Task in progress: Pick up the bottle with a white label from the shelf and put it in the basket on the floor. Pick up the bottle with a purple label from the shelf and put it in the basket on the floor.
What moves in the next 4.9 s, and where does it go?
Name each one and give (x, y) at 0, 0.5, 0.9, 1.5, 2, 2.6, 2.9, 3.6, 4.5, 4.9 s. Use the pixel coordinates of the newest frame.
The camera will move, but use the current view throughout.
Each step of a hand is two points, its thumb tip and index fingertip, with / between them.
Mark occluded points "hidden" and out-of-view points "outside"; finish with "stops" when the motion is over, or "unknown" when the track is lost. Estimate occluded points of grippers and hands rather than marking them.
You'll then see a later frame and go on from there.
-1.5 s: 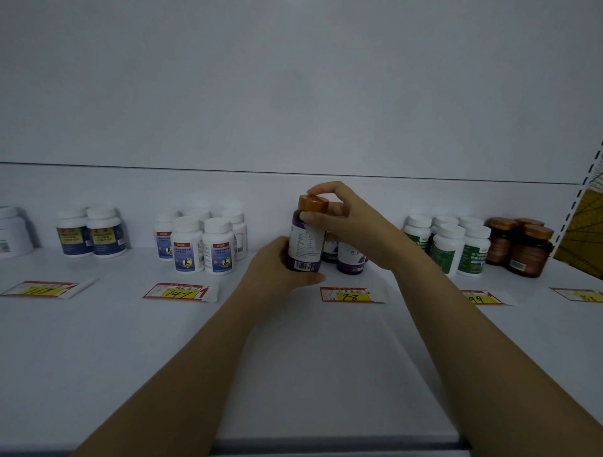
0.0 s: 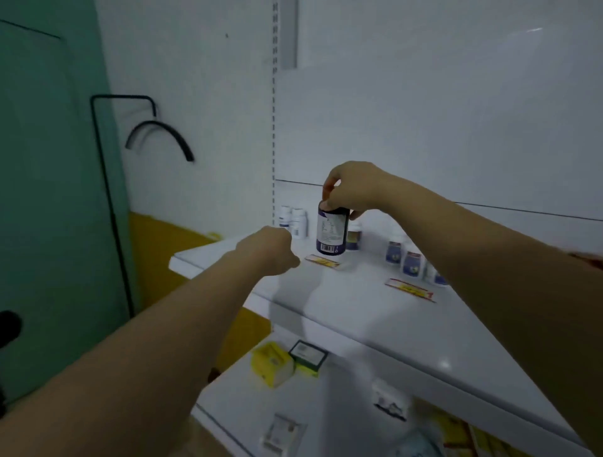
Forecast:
dark bottle with orange cap and white-purple label: (333, 226) (107, 238) (76, 232) (133, 245) (191, 290) (200, 375) (201, 399) (185, 361) hidden hidden
left hand: (299, 257)/(284, 254) (94, 270)/(79, 270) (59, 261)/(48, 262) (129, 270)/(122, 271) (179, 307)/(176, 309) (185, 379)/(184, 379) (185, 400)/(184, 398) (185, 348)/(185, 347) (187, 226)/(192, 223) (222, 225)/(235, 220)
right hand: (322, 203)/(326, 197) (101, 226)/(113, 220) (63, 224)/(75, 220) (134, 244)/(146, 242) (192, 292)/(199, 289) (201, 374)/(203, 373) (203, 398)/(205, 396) (202, 344)/(204, 341) (197, 217)/(209, 211) (236, 216)/(253, 209)

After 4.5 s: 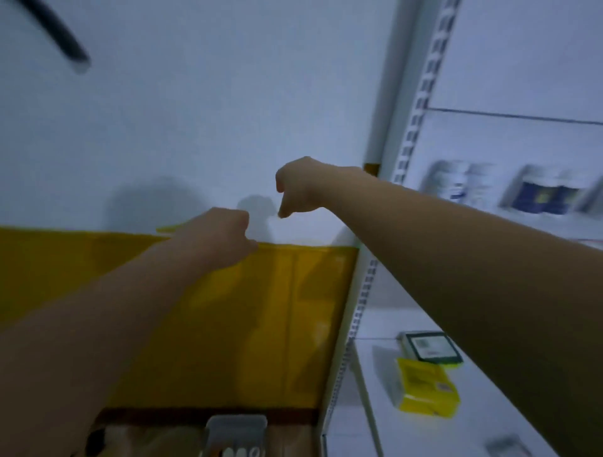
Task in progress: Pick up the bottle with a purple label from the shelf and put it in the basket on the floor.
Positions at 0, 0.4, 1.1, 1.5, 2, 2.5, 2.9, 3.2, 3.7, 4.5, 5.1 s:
left hand: (257, 239)/(248, 226) outside unknown
right hand: (275, 210)/(279, 189) outside unknown

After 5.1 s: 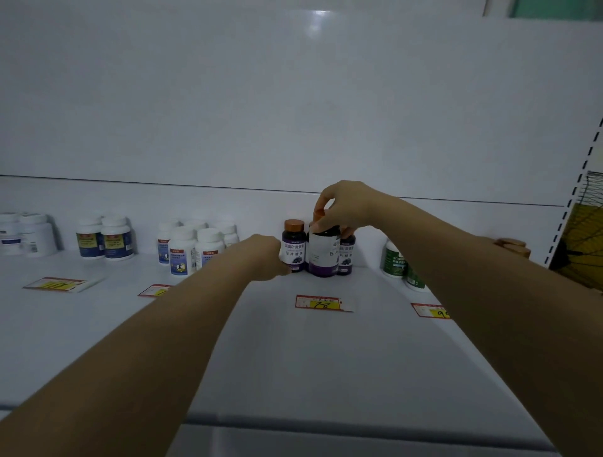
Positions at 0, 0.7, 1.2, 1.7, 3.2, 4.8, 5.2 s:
dark bottle with orange cap and white-purple label: (324, 245) (146, 248) outside outside outside outside outside
left hand: (291, 265)/(277, 254) (125, 280)/(107, 278) outside outside outside outside outside
right hand: (309, 227)/(315, 216) (122, 226)/(137, 212) outside outside outside outside outside

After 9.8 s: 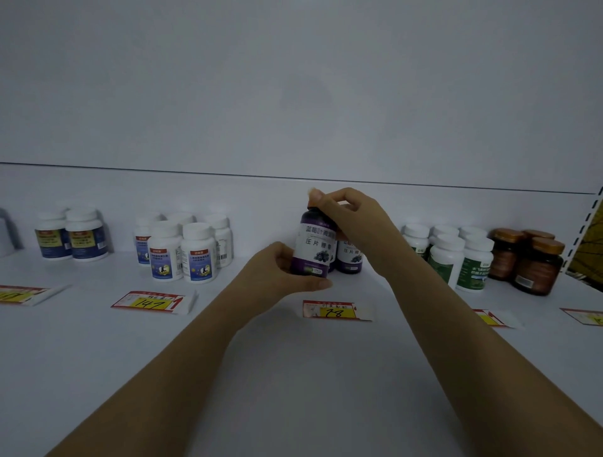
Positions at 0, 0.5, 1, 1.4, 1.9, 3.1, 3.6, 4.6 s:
dark bottle with orange cap and white-purple label: (316, 239) (314, 238) (312, 237) (313, 240) (321, 241) (314, 221) (317, 252) (286, 227)
left hand: (331, 281)/(309, 258) (332, 274)/(308, 237) (328, 278)/(298, 239) (332, 278)/(307, 239) (333, 286)/(323, 251) (318, 252)/(312, 232) (320, 255)/(322, 263) (294, 276)/(272, 244)
right hand: (310, 190)/(317, 204) (317, 199)/(313, 187) (321, 202)/(317, 192) (315, 202)/(310, 201) (324, 204)/(317, 216) (315, 194)/(311, 201) (316, 219)/(316, 233) (285, 206)/(295, 201)

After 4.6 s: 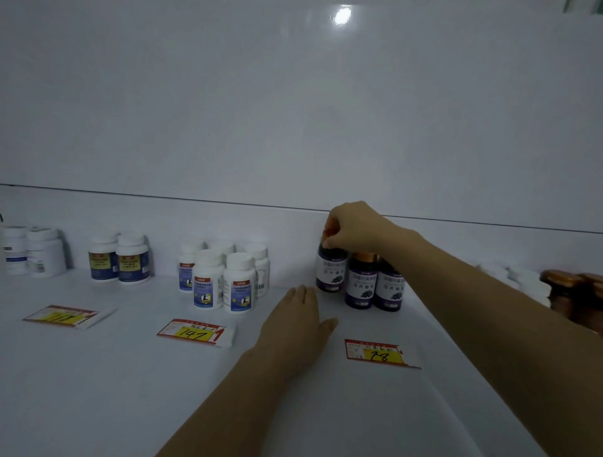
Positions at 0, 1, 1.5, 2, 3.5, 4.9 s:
dark bottle with orange cap and white-purple label: (361, 280) (361, 279) (363, 256) (368, 284) (362, 271) (369, 274)
left hand: (335, 313)/(311, 277) (332, 324)/(308, 297) (378, 310)/(356, 270) (383, 333)/(381, 303) (386, 312)/(361, 274) (389, 329)/(378, 292)
right hand: (326, 239)/(335, 235) (354, 250)/(355, 245) (361, 213)/(361, 209) (379, 242)/(367, 246) (375, 233)/(365, 231) (382, 242)/(371, 241)

